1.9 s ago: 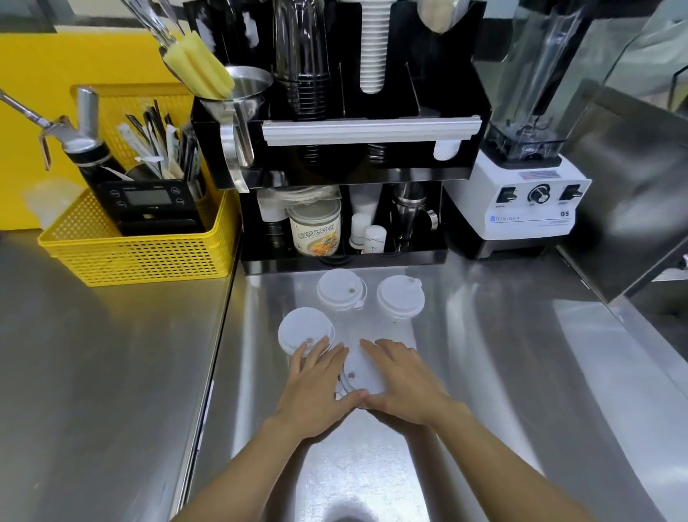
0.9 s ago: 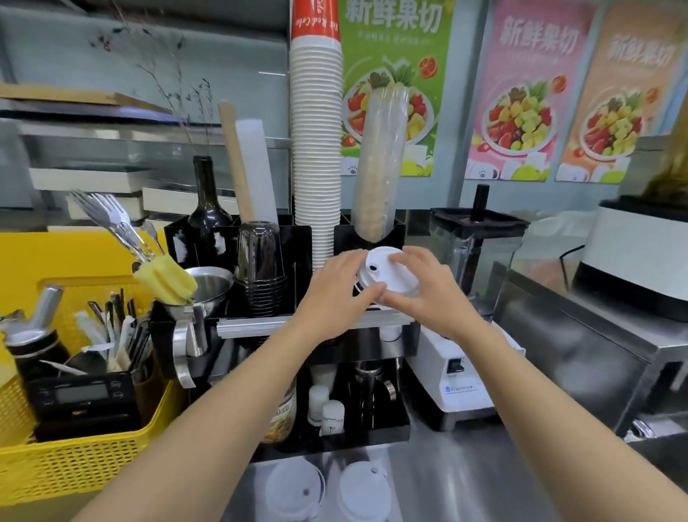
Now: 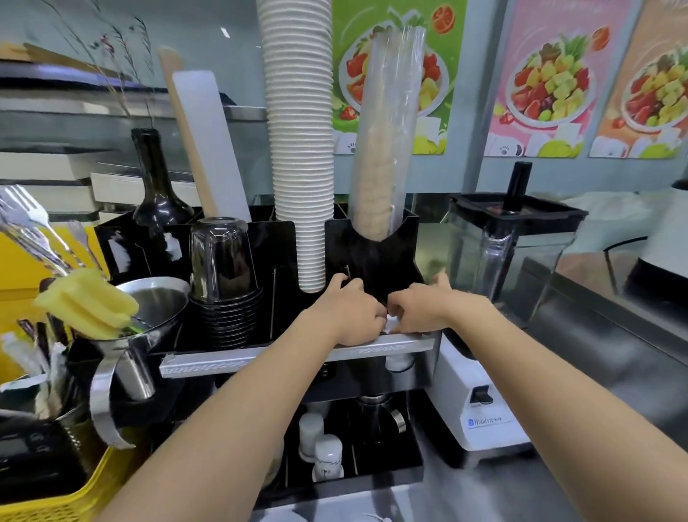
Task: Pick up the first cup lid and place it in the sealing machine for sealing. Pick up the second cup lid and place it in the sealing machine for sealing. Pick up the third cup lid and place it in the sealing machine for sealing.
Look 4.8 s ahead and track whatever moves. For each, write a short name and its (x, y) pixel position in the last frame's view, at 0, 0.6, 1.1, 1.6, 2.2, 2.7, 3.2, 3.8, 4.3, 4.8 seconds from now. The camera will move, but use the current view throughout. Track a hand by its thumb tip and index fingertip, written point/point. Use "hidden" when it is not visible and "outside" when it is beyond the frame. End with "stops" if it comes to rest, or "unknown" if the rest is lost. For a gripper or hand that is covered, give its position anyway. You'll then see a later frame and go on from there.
white plastic cup lid: outside outside outside outside (398, 334) (393, 301) (390, 325) (384, 332) stops
white plastic cup lid: (282, 518) (282, 518) (282, 518) (282, 518) (282, 518) (282, 518) (282, 518) (282, 518) (282, 518) outside
left hand: (382, 310)/(381, 325) (376, 335)/(371, 309) outside/(356, 490) outside/(357, 518) (387, 359)/(381, 315) (384, 306)/(382, 279) (379, 313)/(382, 325) (334, 397)/(332, 355) outside/(265, 497) outside/(264, 493)
right hand: (386, 323)/(393, 316) (412, 333)/(417, 298) outside/(371, 468) outside/(362, 515) (386, 367)/(395, 316) (385, 307)/(391, 282) (383, 319)/(414, 333) (372, 363)/(377, 323) outside/(287, 485) outside/(277, 504)

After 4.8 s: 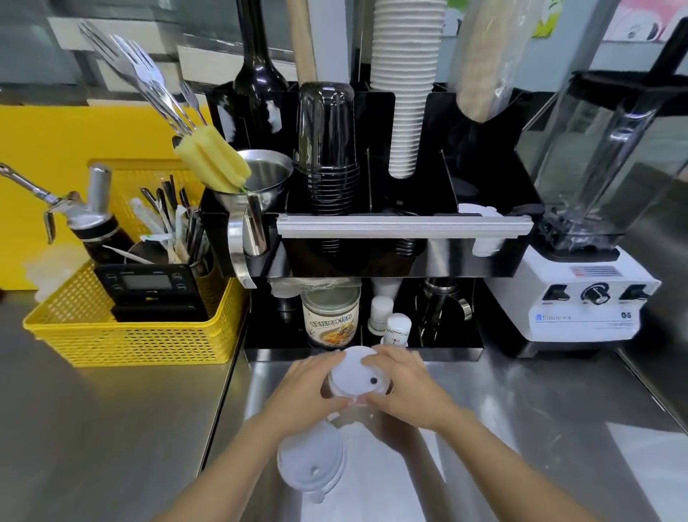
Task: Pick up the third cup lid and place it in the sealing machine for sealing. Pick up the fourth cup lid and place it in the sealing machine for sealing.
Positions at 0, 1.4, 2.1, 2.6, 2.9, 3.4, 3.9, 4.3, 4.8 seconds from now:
white plastic cup lid: (358, 375) (482, 209) (482, 210) (482, 211) (482, 211) (482, 211) (482, 211) hidden hidden
white plastic cup lid: (312, 456) (312, 456) (312, 456) (312, 456) (308, 465) (320, 451) (444, 282) (536, 147) (492, 190)
left hand: (360, 396)/(349, 344) (475, 200)/(470, 214) (488, 207)/(478, 200) (372, 331)/(368, 289) (322, 450)/(302, 381) (329, 488)/(313, 407) (424, 308)/(412, 244) (513, 171)/(494, 130) (469, 193)/(465, 184)
right hand: (357, 392)/(359, 353) (477, 208)/(492, 229) (489, 197)/(484, 192) (383, 346)/(390, 292) (323, 462)/(326, 394) (330, 473)/(326, 410) (439, 318)/(453, 251) (518, 173)/(538, 119) (478, 207)/(483, 191)

